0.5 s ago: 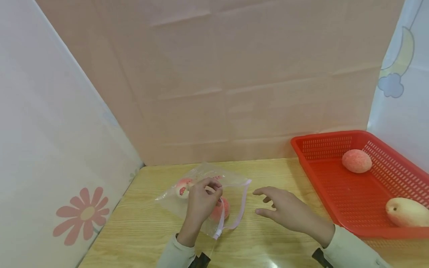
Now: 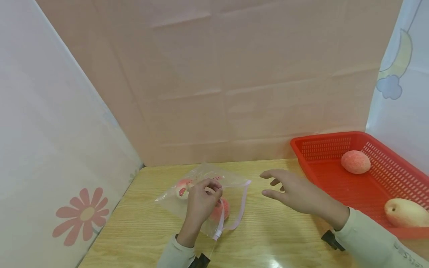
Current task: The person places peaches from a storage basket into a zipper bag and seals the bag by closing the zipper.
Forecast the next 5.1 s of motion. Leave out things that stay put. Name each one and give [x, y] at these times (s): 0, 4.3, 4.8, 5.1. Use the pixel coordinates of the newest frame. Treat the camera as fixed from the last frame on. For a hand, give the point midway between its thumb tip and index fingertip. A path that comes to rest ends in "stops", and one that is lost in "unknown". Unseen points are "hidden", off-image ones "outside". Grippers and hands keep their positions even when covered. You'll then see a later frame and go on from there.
pink peach: [356, 162] [340, 184] [337, 179] [336, 175]
right hand: [266, 186] [339, 190] [337, 183] [338, 179]

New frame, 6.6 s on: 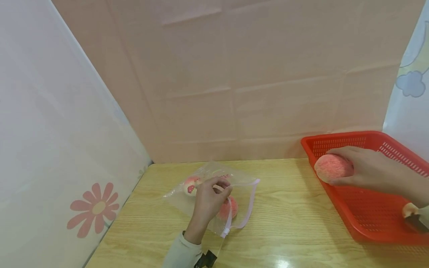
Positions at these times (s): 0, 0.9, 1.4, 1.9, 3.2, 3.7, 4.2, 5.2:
pink peach: [333, 168] [306, 176] [290, 185] [271, 195] [252, 200] [251, 196] stops
right hand: [333, 171] [306, 178] [290, 187] [271, 196] [253, 201] [252, 197] [250, 196] [253, 199]

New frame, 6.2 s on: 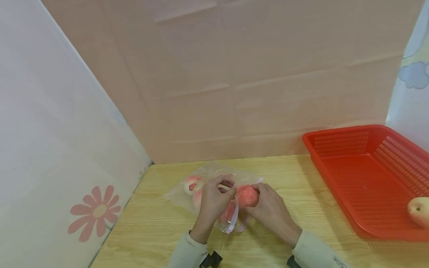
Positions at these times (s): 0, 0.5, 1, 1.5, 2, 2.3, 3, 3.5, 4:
pink peach: [247, 197] [244, 195] [244, 198] [241, 195] [239, 193] [237, 192] [233, 190] stops
left hand: [240, 189] [239, 188] [237, 186] [236, 185] [235, 185] [234, 186] stops
right hand: [252, 200] [250, 198] [249, 201] [247, 199] [245, 197] [244, 195] [247, 195] [268, 204] [294, 204]

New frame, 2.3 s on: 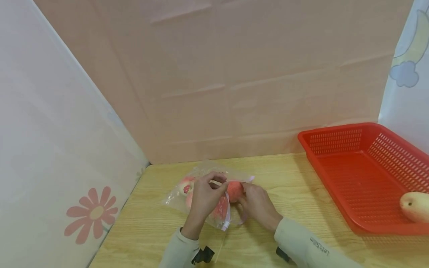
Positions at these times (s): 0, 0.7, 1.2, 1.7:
right hand: [241, 194] [244, 193] [265, 203] [291, 201]

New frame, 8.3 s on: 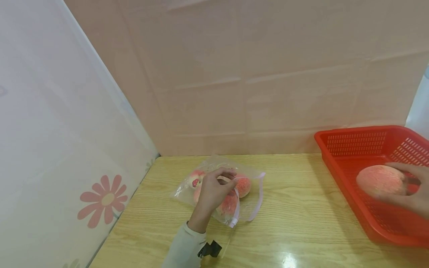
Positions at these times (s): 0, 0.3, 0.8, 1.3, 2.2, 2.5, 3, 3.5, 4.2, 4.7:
yellow and pink peach: hidden [371, 181] [364, 179] [347, 179] [313, 185] [302, 188] [287, 192] [275, 195] [261, 196] [261, 195]

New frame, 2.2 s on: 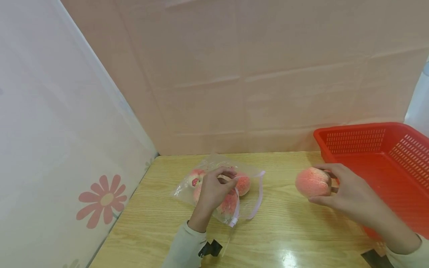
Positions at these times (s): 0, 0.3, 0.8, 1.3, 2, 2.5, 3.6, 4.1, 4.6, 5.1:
yellow and pink peach: [313, 183] [302, 186] [287, 190] [275, 193] [261, 194] [261, 193] [256, 191] [251, 190] stops
right hand: [316, 186] [305, 188] [289, 192] [278, 196] [264, 197] [264, 196] [260, 193] [255, 193] stops

